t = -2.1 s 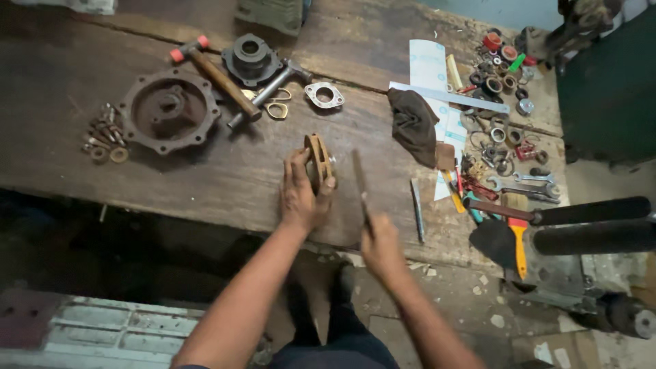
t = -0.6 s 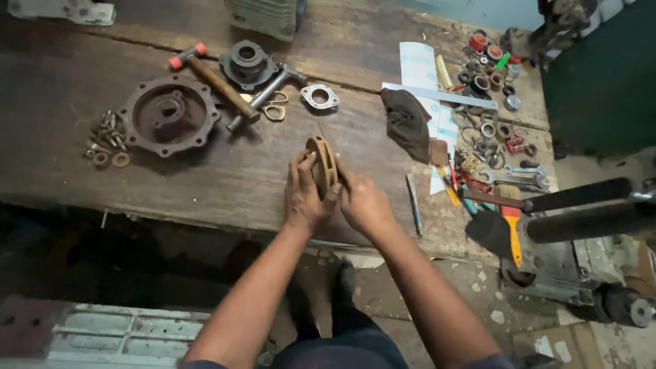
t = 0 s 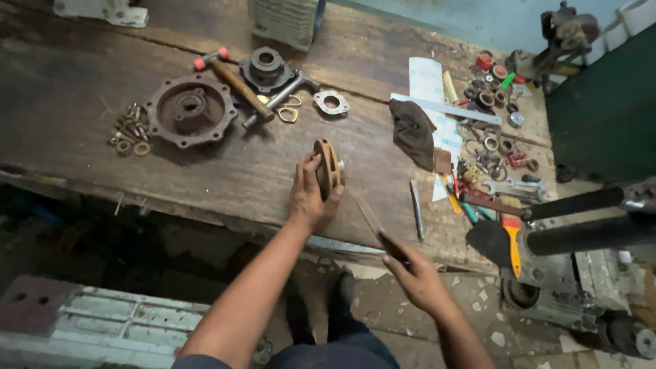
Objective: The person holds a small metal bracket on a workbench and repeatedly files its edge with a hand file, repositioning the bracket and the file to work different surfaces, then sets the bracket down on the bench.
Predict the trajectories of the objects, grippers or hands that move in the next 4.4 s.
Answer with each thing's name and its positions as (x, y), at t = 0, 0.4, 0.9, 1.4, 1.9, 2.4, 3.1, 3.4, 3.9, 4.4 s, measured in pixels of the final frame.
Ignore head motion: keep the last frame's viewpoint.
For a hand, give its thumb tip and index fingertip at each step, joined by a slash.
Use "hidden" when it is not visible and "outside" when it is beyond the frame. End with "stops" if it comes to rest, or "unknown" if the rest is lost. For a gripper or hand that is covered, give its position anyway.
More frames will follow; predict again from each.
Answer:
round brass impeller (metal bracket): (327, 169) (322, 162) (320, 153) (319, 155) (317, 151) (320, 158) (321, 160) (323, 160) (321, 157) (321, 151)
flat hand file: (378, 231) (363, 200) (338, 174) (337, 187) (333, 172) (332, 163) (332, 154) (331, 144) (388, 168) (341, 174)
left hand: (343, 187)/(317, 155) (334, 168)/(306, 139) (330, 149)/(301, 129) (328, 153)/(305, 132) (325, 146)/(303, 129) (327, 160)/(306, 138) (331, 169)/(309, 144) (333, 169)/(311, 142) (329, 159)/(307, 136) (328, 146)/(308, 132)
right hand: (384, 261)/(383, 236) (369, 238)/(371, 207) (343, 218)/(345, 185) (340, 226)/(342, 182) (337, 214)/(339, 177) (342, 212)/(342, 178) (340, 206)/(340, 172) (342, 204)/(343, 172) (381, 212)/(397, 183) (354, 195)/(349, 201)

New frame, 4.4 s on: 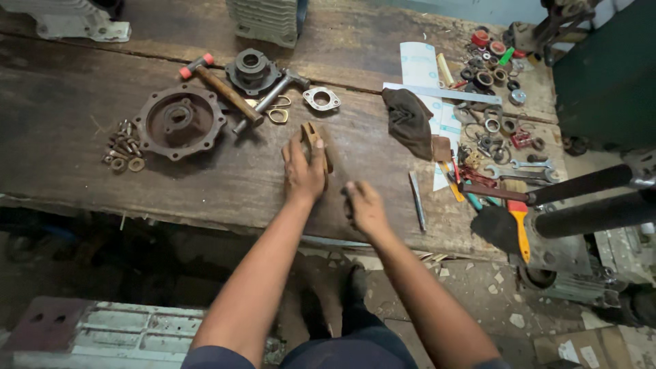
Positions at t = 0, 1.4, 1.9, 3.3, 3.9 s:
round brass impeller (metal bracket): (314, 149) (320, 161) (319, 158) (329, 163) (314, 163)
flat hand file: (337, 170) (344, 186) (334, 166) (338, 148) (319, 155)
left hand: (320, 143)/(300, 131) (337, 175)/(309, 146) (331, 169)/(309, 144) (347, 174)/(317, 146) (326, 175)/(301, 150)
right hand: (352, 190)/(349, 197) (348, 194)/(343, 184) (346, 193)/(347, 190) (354, 189)/(354, 189) (337, 188)/(335, 188)

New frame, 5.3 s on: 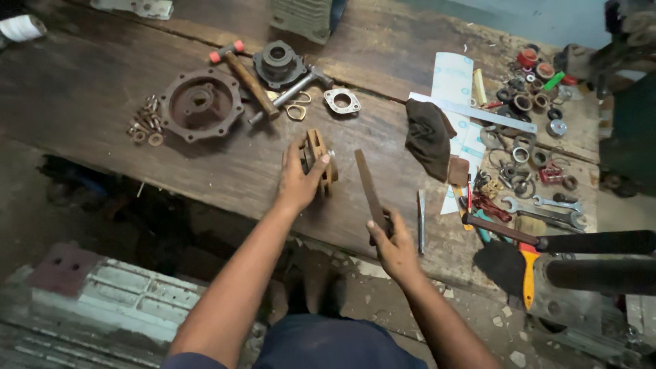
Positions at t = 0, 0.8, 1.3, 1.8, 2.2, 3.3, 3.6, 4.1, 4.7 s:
round brass impeller (metal bracket): (319, 161) (319, 144) (313, 146) (314, 147) (318, 144) (327, 153) (328, 152) (324, 149) (323, 142)
flat hand file: (370, 193) (338, 159) (329, 152) (331, 159) (334, 160) (341, 142) (342, 145) (349, 216) (340, 143)
left hand: (326, 159)/(302, 138) (324, 137)/(307, 130) (319, 146)/(298, 135) (318, 144)/(293, 133) (323, 147)/(310, 137) (337, 164)/(315, 142) (340, 161)/(318, 140) (331, 150)/(316, 133) (331, 140)/(312, 130)
right hand: (369, 224)/(377, 209) (343, 182)/(344, 189) (337, 182)/(345, 180) (338, 191)/(345, 183) (338, 184)/(343, 182) (352, 194)/(356, 188) (352, 195)/(356, 190) (362, 235)/(368, 229) (346, 176)/(355, 176)

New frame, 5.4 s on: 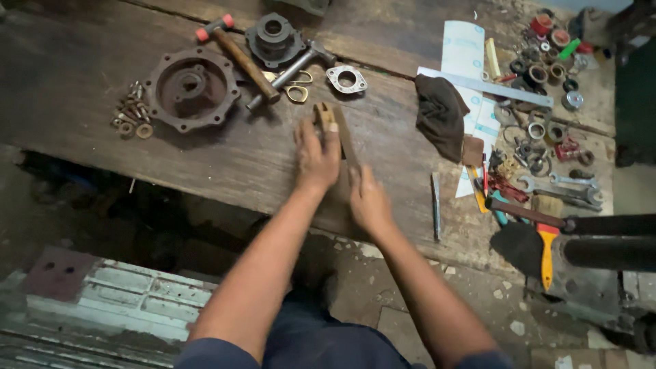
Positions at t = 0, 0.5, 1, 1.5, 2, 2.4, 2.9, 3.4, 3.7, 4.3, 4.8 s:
flat hand file: (346, 142) (333, 112) (344, 151) (344, 152) (351, 152) (350, 134) (339, 135) (343, 138) (350, 143) (346, 149) (337, 111)
right hand: (349, 160)/(353, 155) (349, 167)/(355, 163) (347, 168)/(353, 159) (347, 177)/(353, 166) (364, 180)/(365, 189) (359, 163)/(369, 142) (349, 174)/(346, 142) (349, 166)/(348, 142) (352, 176)/(351, 146) (352, 184)/(348, 149) (345, 169)/(346, 138)

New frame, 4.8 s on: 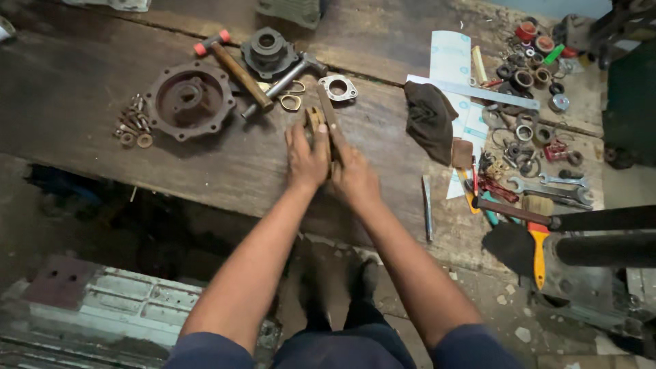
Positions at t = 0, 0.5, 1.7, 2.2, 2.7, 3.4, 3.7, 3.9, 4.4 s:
round brass impeller (metal bracket): (317, 131) (320, 136) (321, 135) (309, 114) (296, 108) (317, 166) (319, 185) (318, 184) (312, 158)
flat hand file: (329, 118) (364, 164) (385, 217) (388, 239) (390, 243) (379, 236) stops
left hand: (322, 130)/(305, 119) (324, 134)/(305, 115) (327, 113)/(304, 105) (313, 67)/(295, 75) (302, 60)/(283, 62) (330, 189)/(304, 149) (333, 214)/(296, 166) (314, 194)/(292, 174) (310, 146)/(297, 133)
right hand: (339, 174)/(339, 144) (357, 199)/(352, 177) (384, 232)/(388, 204) (386, 261)/(393, 232) (388, 267)/(393, 237) (382, 268)/(387, 235) (378, 274)/(384, 239) stops

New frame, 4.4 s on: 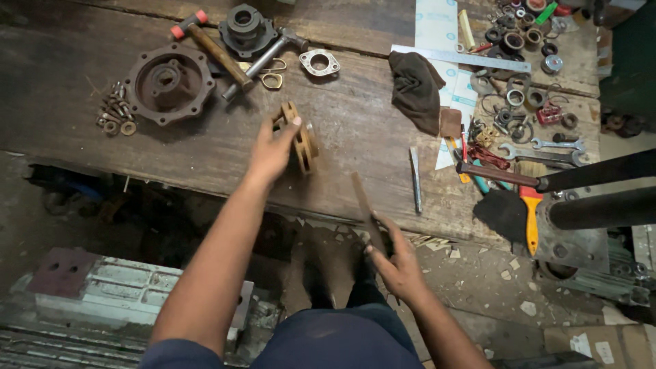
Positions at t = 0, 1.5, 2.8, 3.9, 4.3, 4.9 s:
round brass impeller (metal bracket): (298, 137) (309, 144) (315, 148) (305, 133) (315, 131) (309, 135)
flat hand file: (368, 215) (350, 180) (340, 181) (326, 150) (341, 160) (340, 166)
left hand: (295, 124)/(283, 113) (310, 124)/(292, 118) (327, 151)/(300, 128) (311, 126)/(291, 116) (325, 131)/(302, 114) (315, 139)/(297, 120)
right hand: (371, 249)/(377, 215) (358, 227)/(360, 187) (339, 220)/(341, 170) (337, 190)/(333, 155) (346, 199)/(344, 163) (341, 195)/(338, 165)

